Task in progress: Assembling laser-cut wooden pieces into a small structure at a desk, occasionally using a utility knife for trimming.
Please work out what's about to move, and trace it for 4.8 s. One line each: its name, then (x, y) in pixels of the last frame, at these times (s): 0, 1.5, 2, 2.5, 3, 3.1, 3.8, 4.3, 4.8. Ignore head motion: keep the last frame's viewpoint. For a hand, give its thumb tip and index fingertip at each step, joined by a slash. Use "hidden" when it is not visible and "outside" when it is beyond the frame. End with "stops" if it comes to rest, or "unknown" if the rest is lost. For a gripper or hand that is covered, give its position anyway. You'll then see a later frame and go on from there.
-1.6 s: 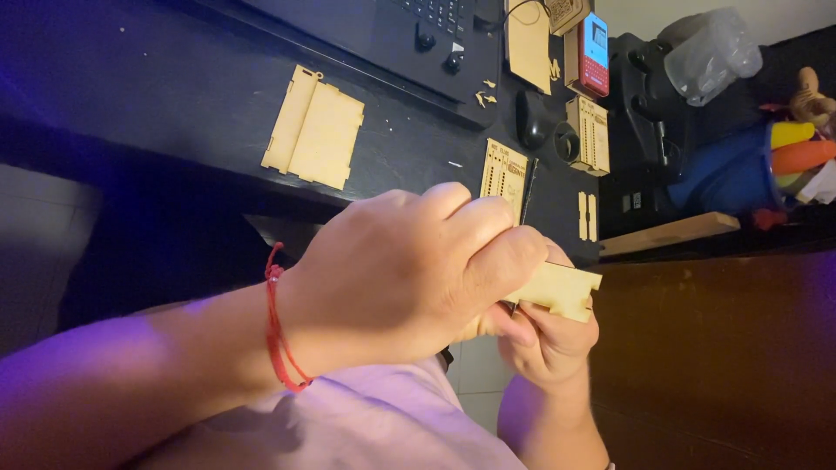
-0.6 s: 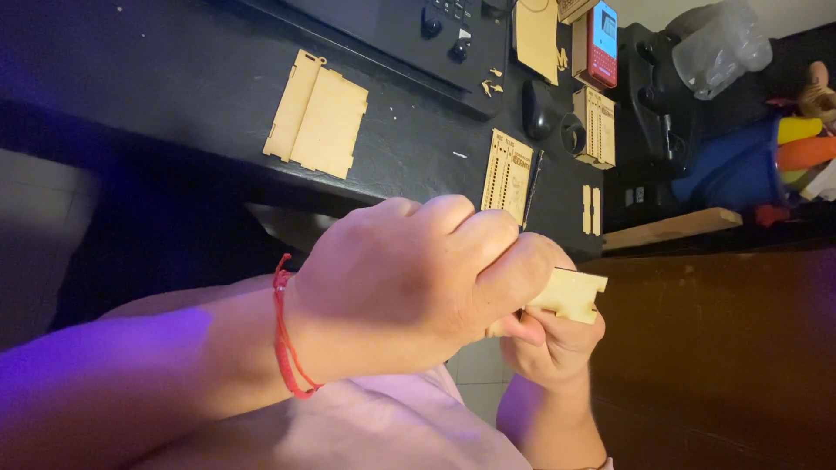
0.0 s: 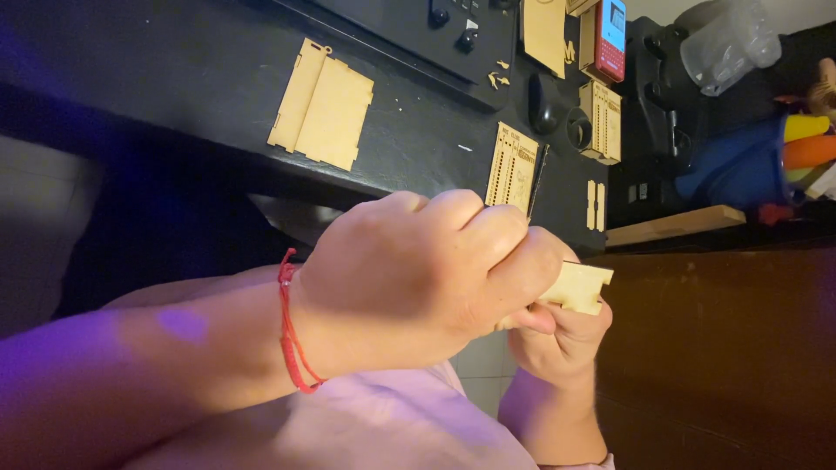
narrow notched wooden strip with loop: (562, 285) (542, 264) (551, 275) (543, 288) (544, 293) (542, 293) (544, 301) (531, 289) (523, 288)
left hand: (503, 255)/(505, 265) (452, 282)/(491, 270) (505, 304)/(550, 243) (537, 323)/(549, 245) (499, 298)/(537, 252) (467, 277)/(520, 257) (528, 319)/(550, 248) (515, 313)/(500, 257) (452, 271)/(477, 272)
right hand: (526, 307)/(525, 313) (525, 286)/(522, 292) (547, 305)/(549, 292) (523, 329)/(530, 312) (511, 326)/(521, 313) (510, 323)/(525, 315) (513, 322)/(519, 307) (526, 310)/(538, 316) (499, 312)/(523, 324)

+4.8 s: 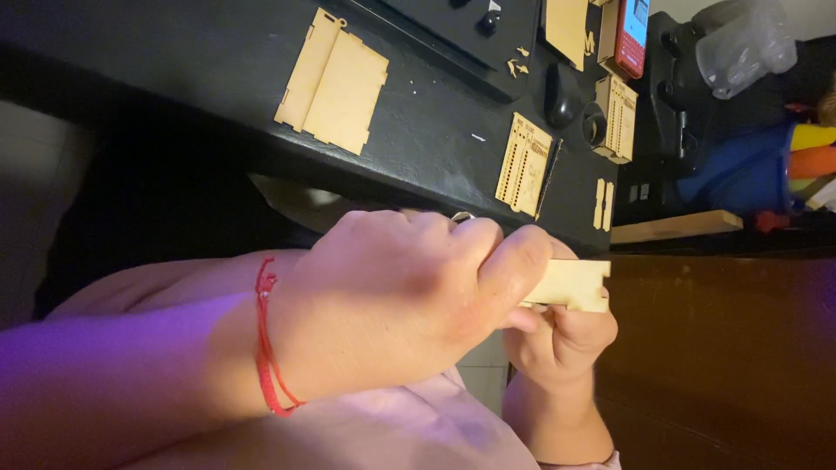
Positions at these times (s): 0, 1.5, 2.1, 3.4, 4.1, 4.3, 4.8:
narrow notched wooden strip with loop: (555, 283) (394, 151) (413, 136) (387, 106) (389, 100) (395, 108) (436, 95)
narrow notched wooden strip with loop: (308, 69) (308, 69) (308, 69) (308, 69) (308, 69) (294, 40) (277, 59)
plain rectangular wooden panel with tabs: (346, 91) (346, 91) (346, 91) (346, 91) (346, 91) (351, 85) (383, 69)
left hand: (478, 261)/(506, 264) (399, 171)/(406, 180) (332, 131)/(345, 103) (319, 149)/(325, 69) (326, 141)/(316, 58) (321, 101)/(291, 36) (379, 85)/(392, 79)
right hand: (516, 305)/(543, 319) (428, 173)/(415, 136) (426, 118)/(415, 114) (394, 100)/(387, 70) (393, 98)/(392, 89) (405, 96)/(405, 69) (437, 107)/(451, 73)

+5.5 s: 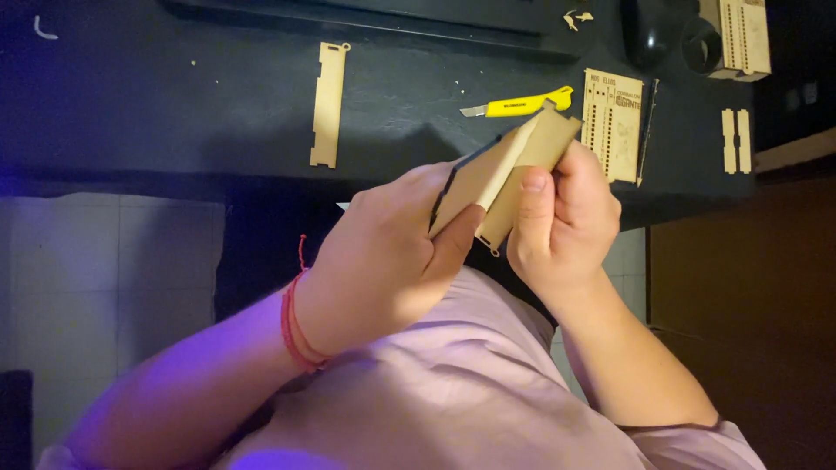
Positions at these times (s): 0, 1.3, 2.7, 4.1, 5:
narrow notched wooden strip with loop: (529, 163) (558, 163) (545, 226) (539, 188) (667, 228)
plain rectangular wooden panel with tabs: (483, 176) (474, 174) (491, 245) hidden (712, 177)
left hand: (473, 212)/(460, 206) (472, 200)/(467, 209) (483, 274)/(509, 222) (513, 158)/(510, 108) (672, 276)/(677, 185)
right hand: (542, 176)/(535, 167) (535, 224)/(559, 265) (546, 232)/(574, 263) (609, 248)/(611, 222) (717, 269)/(828, 177)

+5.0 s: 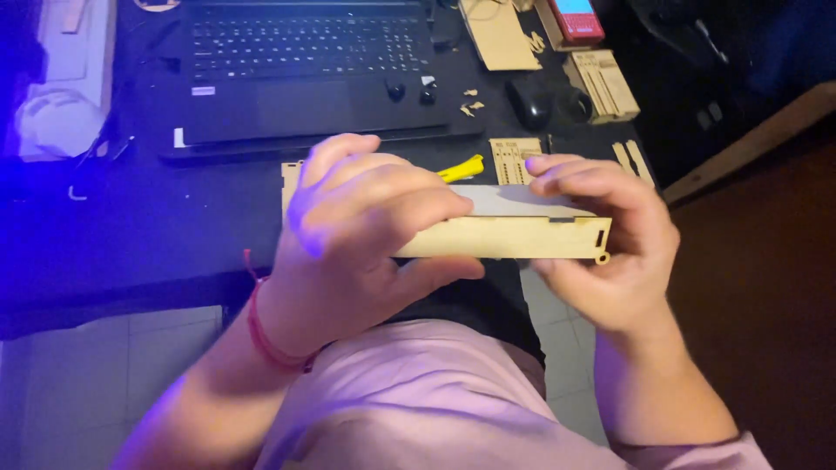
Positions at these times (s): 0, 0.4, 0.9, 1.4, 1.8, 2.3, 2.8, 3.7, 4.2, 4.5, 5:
narrow notched wooden strip with loop: (483, 238) (494, 244) (502, 241) (546, 193) (410, 196) (410, 196) (406, 188) (405, 193) (411, 178) (407, 176) (388, 195)
plain rectangular wooden panel with tabs: hidden hidden (648, 147) (644, 93) (451, 168) (492, 200) (481, 211) (462, 207) (436, 215) (417, 214) (400, 224)
left hand: (485, 265)/(461, 210) (474, 282)/(452, 231) (470, 278)/(452, 227) (454, 211)/(433, 181) (403, 181)/(434, 150) (396, 194)/(409, 122) (413, 208)/(408, 136) (407, 223)/(419, 161) (424, 253)/(411, 153) (414, 249)/(414, 155) (395, 220)/(408, 165)
right hand: (537, 258)/(569, 187) (534, 281)/(543, 221) (521, 283)/(528, 238) (547, 249)/(582, 216) (468, 325)/(489, 232) (475, 208)/(463, 161) (464, 214)/(464, 180) (467, 209)/(461, 170) (477, 197)/(478, 154) (477, 197)/(479, 156) (456, 210)/(460, 178)

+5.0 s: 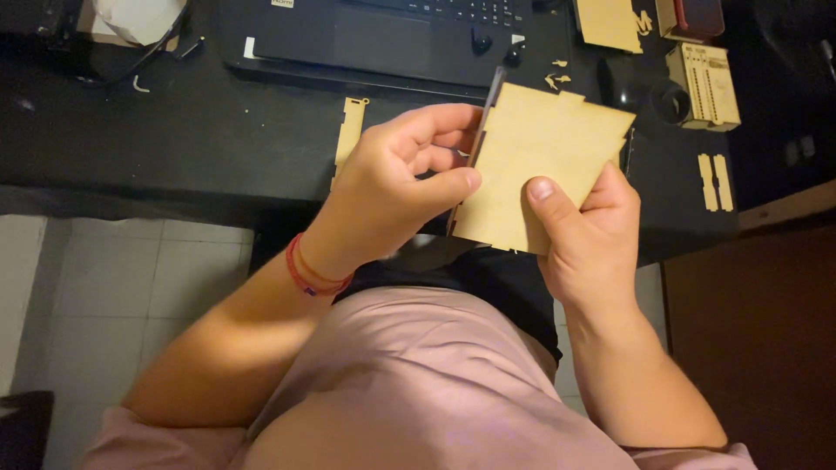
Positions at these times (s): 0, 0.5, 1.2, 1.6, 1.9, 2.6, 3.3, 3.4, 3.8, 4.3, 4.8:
narrow notched wooden strip with loop: (477, 146) (474, 142) (404, 145) (389, 145) (384, 146) (388, 133) (395, 117) (395, 117) (395, 117) (395, 117) (378, 139)
narrow notched wooden strip with loop: (350, 137) (350, 137) (350, 137) (350, 137) (350, 132) (373, 136) (455, 151) (460, 150) (484, 151) (500, 157) (516, 185)
plain rectangular wooden panel with tabs: (541, 167) (579, 156) (455, 140) (430, 143) (417, 145) (423, 137) (423, 137) (423, 137) (423, 137) (423, 137) (411, 159)
left hand: (468, 177)/(495, 121) (460, 172)/(472, 116) (370, 149)/(374, 114) (389, 162)/(382, 140) (355, 164)/(331, 133) (351, 161)/(360, 144) (431, 176)/(440, 164) (432, 176)/(439, 167) (461, 197)/(464, 173) (403, 152)/(413, 147) (375, 160)/(367, 140)
right hand: (536, 182)/(544, 149) (552, 174)/(544, 159) (474, 188)/(489, 160) (454, 193)/(469, 162) (443, 184)/(453, 160) (449, 190)/(440, 178) (455, 188)/(457, 165) (462, 187)/(460, 167) (471, 187)/(461, 167) (493, 176)/(480, 176) (519, 197)/(512, 192)

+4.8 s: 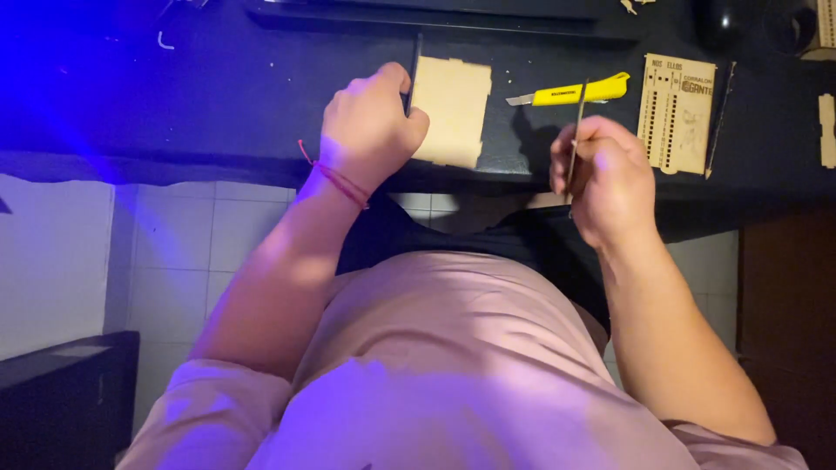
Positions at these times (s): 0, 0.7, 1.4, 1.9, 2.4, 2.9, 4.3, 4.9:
narrow notched wooden strip with loop: (413, 89) (473, 37) (480, 111) outside outside (599, 33) outside (578, 143)
narrow notched wooden strip with loop: (576, 141) (566, 210) (583, 230) (594, 244) (602, 260) (589, 216) outside outside
plain rectangular wooden panel with tabs: (449, 112) (574, 61) (528, 173) (547, 55) outside (469, 291) outside (701, 227)
left hand: (410, 115)/(401, 91) (476, 96)/(459, 48) (481, 137)/(495, 88) outside outside (589, 149)/(629, 10) (620, 144)/(642, 158) (581, 160)/(612, 165)
right hand: (578, 155)/(569, 148) (551, 155)/(549, 193) (580, 167)/(650, 100) (609, 170)/(651, 109) (609, 187)/(600, 157) (574, 146)/(529, 110) (821, 143)/(835, 93) (718, 185)/(737, 187)

